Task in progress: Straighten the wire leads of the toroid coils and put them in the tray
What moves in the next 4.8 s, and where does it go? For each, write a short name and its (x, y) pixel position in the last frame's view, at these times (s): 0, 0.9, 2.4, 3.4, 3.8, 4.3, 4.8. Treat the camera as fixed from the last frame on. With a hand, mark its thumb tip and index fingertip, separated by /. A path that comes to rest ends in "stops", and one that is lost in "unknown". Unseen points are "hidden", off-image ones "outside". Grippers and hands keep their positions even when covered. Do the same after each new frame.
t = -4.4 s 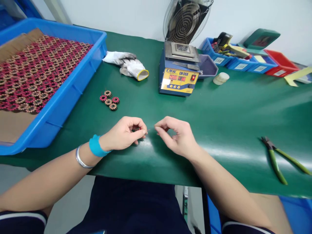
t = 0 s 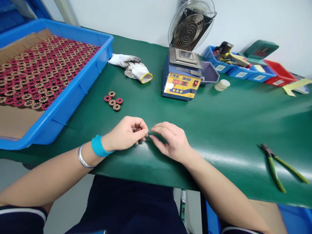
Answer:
red and copper wound toroid coil: (138, 130) (137, 131) (138, 130) (140, 129) (138, 125) (144, 121) (146, 119)
left hand: (147, 132)/(146, 136) (147, 134)/(145, 137) (148, 132)/(145, 138) (151, 133)/(148, 137) (144, 116)/(151, 118) (151, 122)/(153, 115) (154, 123)/(150, 112)
right hand: (151, 136)/(151, 133) (153, 135)/(149, 136) (151, 135)/(149, 136) (151, 134)/(152, 139) (155, 125)/(156, 124) (166, 120)/(165, 127) (162, 118)/(162, 126)

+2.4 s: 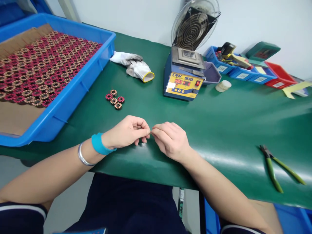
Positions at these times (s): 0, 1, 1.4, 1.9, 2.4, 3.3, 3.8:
red and copper wound toroid coil: (140, 129) (142, 128) (141, 124) (147, 120) (149, 118) (150, 120) (149, 132)
left hand: (150, 131)/(147, 137) (153, 132)/(150, 136) (146, 115)/(153, 118) (154, 121)/(155, 115) (156, 123)/(153, 111) (156, 121)/(151, 113) (159, 135)/(140, 134)
right hand: (153, 134)/(151, 135) (153, 133)/(154, 138) (157, 125)/(158, 123) (168, 119)/(167, 126) (165, 118)/(164, 126) (161, 122)/(163, 123) (145, 143)/(147, 134)

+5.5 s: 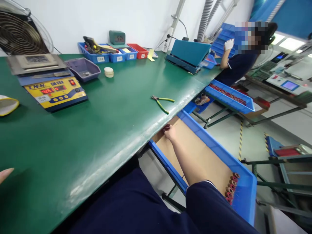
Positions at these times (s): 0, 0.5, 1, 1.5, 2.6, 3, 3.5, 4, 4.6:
red and copper wound toroid coil: outside outside outside outside outside outside outside outside (1, 165)

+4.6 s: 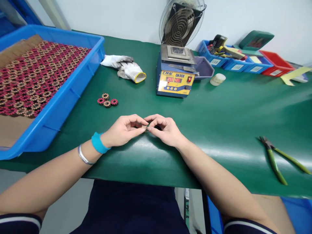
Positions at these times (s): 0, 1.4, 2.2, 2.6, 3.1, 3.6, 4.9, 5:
red and copper wound toroid coil: (145, 127) (144, 125) (144, 124) (143, 122) (144, 123) (144, 124) (137, 131) (136, 131)
left hand: (147, 130)/(148, 126) (146, 129)/(146, 123) (146, 128)/(147, 122) (145, 127)/(145, 119) (146, 128)/(146, 120) (146, 129)/(145, 120) (140, 136)/(144, 135) (140, 136)/(143, 136)
right hand: (147, 128)/(150, 130) (146, 124)/(148, 127) (146, 128)/(148, 129) (144, 132)/(147, 135) (148, 125)/(148, 127) (152, 123)/(153, 124) (147, 134)/(145, 137) (147, 134)/(145, 137)

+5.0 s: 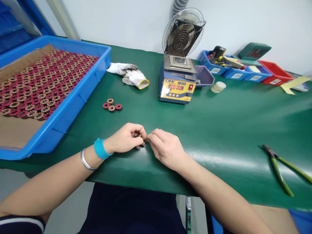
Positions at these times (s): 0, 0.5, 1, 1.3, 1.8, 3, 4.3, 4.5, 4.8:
red and copper wound toroid coil: (139, 136) (137, 136) (138, 135) (136, 130) (136, 130) (136, 130) (136, 130) (137, 133) (136, 133)
left hand: (143, 141)/(145, 141) (146, 140)/(144, 142) (145, 137)/(143, 140) (145, 130)/(143, 134) (144, 128)/(142, 132) (144, 129)/(143, 133) (145, 129)/(142, 134) (145, 131)/(144, 135) (146, 134)/(144, 138)
right hand: (150, 139)/(147, 142) (152, 136)/(149, 140) (148, 136)/(148, 141) (151, 129)/(147, 129) (146, 133)/(140, 128) (146, 135)/(142, 131) (147, 135)/(143, 131) (150, 133)/(143, 132) (147, 134)/(144, 137)

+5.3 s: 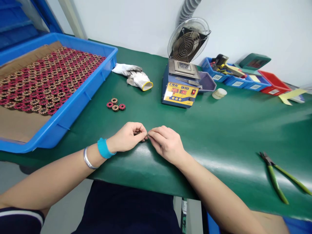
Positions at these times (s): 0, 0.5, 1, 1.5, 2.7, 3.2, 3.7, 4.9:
red and copper wound toroid coil: (138, 133) (139, 135) (140, 138) hidden (139, 136) (139, 136) (137, 132) (150, 131)
left hand: (148, 134)/(146, 138) (147, 138)/(145, 142) (147, 138)/(146, 143) (148, 140)/(146, 145) (150, 137)/(146, 142) (149, 136)/(146, 142) (149, 134)/(146, 138) (152, 131)/(152, 125)
right hand: (149, 137)/(146, 137) (151, 139)/(149, 138) (149, 138)/(151, 143) (149, 137)/(152, 144) (151, 136)/(152, 141) (151, 136)/(151, 142) (153, 133)/(153, 137) (154, 131)/(156, 137)

